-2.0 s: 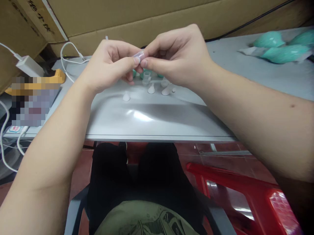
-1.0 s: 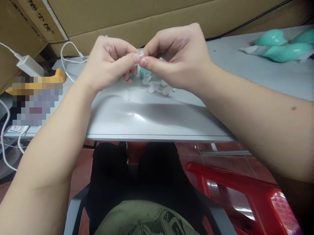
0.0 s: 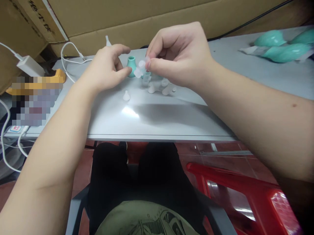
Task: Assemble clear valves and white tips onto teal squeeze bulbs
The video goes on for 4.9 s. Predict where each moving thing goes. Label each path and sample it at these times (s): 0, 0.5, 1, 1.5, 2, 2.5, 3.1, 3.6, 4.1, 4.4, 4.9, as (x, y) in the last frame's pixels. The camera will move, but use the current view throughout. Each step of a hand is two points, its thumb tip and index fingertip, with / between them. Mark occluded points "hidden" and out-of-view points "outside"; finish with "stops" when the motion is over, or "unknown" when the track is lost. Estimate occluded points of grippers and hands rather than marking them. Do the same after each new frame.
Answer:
clear plastic valve: (141, 68) (138, 75) (138, 76) (138, 75) (138, 77) (137, 79) (137, 79) (137, 78) (136, 80) (136, 77) (136, 73)
teal squeeze bulb: (132, 67) (132, 67) (131, 70) (129, 73) (130, 79) stops
left hand: (129, 72)/(134, 55) (129, 74)/(135, 63) (130, 72)/(132, 71) (128, 69)/(128, 67) (134, 74)/(130, 72) (138, 84)/(135, 72) (137, 87)/(134, 85) (139, 85)/(133, 85) (141, 86)/(130, 86) stops
right hand: (139, 66)/(154, 66) (143, 71)/(150, 72) (142, 73)/(148, 74) (142, 72)/(148, 74) (138, 77)/(149, 76) (137, 81)/(149, 77) (141, 79)/(147, 78) (139, 78)/(147, 78) (139, 80)/(146, 80) (140, 77)/(147, 78) (140, 72)/(148, 74)

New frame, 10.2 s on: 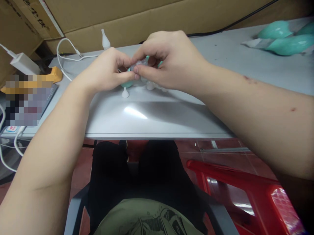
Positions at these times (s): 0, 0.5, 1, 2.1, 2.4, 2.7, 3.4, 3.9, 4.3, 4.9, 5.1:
clear plastic valve: (135, 67) (135, 67) (136, 67) (140, 56) (140, 56) (140, 54) (137, 57) (136, 52) (136, 51) (137, 62) (137, 67)
left hand: (141, 78)/(137, 81) (137, 79)/(134, 83) (138, 78)/(138, 78) (147, 61)/(137, 69) (144, 64)/(138, 66) (147, 63)/(137, 65) (144, 68)/(139, 68) (143, 65)/(137, 63) (149, 66)/(136, 61) (139, 71)/(143, 64) (138, 76)/(142, 70)
right hand: (136, 71)/(133, 70) (136, 70)/(135, 70) (139, 65)/(130, 66) (142, 46)/(136, 47) (135, 43)/(141, 43) (133, 38)/(152, 40) (129, 34)/(143, 52) (136, 55)/(138, 58) (140, 56)/(142, 56) (142, 66)/(145, 65) (144, 72)/(144, 71)

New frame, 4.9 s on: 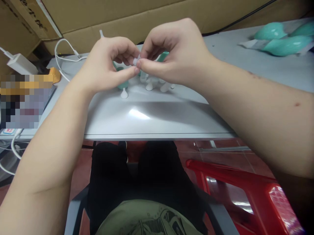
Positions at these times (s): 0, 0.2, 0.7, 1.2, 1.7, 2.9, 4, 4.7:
clear plastic valve: (136, 62) (136, 68) (137, 75) (136, 78) (137, 81) (136, 85) (138, 84) (138, 65)
left hand: (139, 72)/(142, 64) (137, 76)/(141, 70) (141, 81)/(138, 78) (137, 82)/(137, 81) (135, 83)/(136, 81) (135, 86)/(135, 87) (138, 86)/(135, 84) (141, 76)/(140, 69)
right hand: (142, 66)/(144, 65) (144, 72)/(143, 71) (141, 78)/(142, 80) (138, 85)/(140, 82) (140, 87)/(140, 84) (138, 89)/(138, 91) (145, 86)/(135, 90) (140, 62)/(140, 60)

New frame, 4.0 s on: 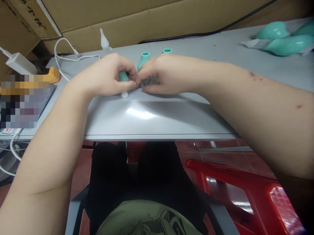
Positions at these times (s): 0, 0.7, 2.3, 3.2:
clear plastic valve: (138, 84) (139, 64) (129, 39) (140, 76)
left hand: (139, 86)/(136, 84) (142, 76)/(141, 68) (143, 43)/(143, 40) (144, 76)/(137, 76)
right hand: (146, 86)/(136, 90) (140, 62)/(141, 59) (146, 59)/(140, 55) unknown

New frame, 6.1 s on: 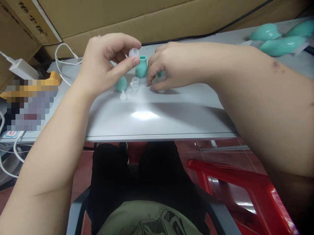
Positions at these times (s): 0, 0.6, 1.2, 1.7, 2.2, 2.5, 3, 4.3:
white cone tip: (134, 54) (134, 55) (133, 57) (133, 55) (132, 54) (132, 53) (131, 54) (136, 62)
left hand: (144, 62)/(143, 50) (146, 65)/(142, 52) (143, 71)/(141, 54) (143, 68)/(138, 52) (143, 70)/(139, 52) (146, 69)/(139, 50) (147, 64)/(133, 55) (144, 81)/(137, 66)

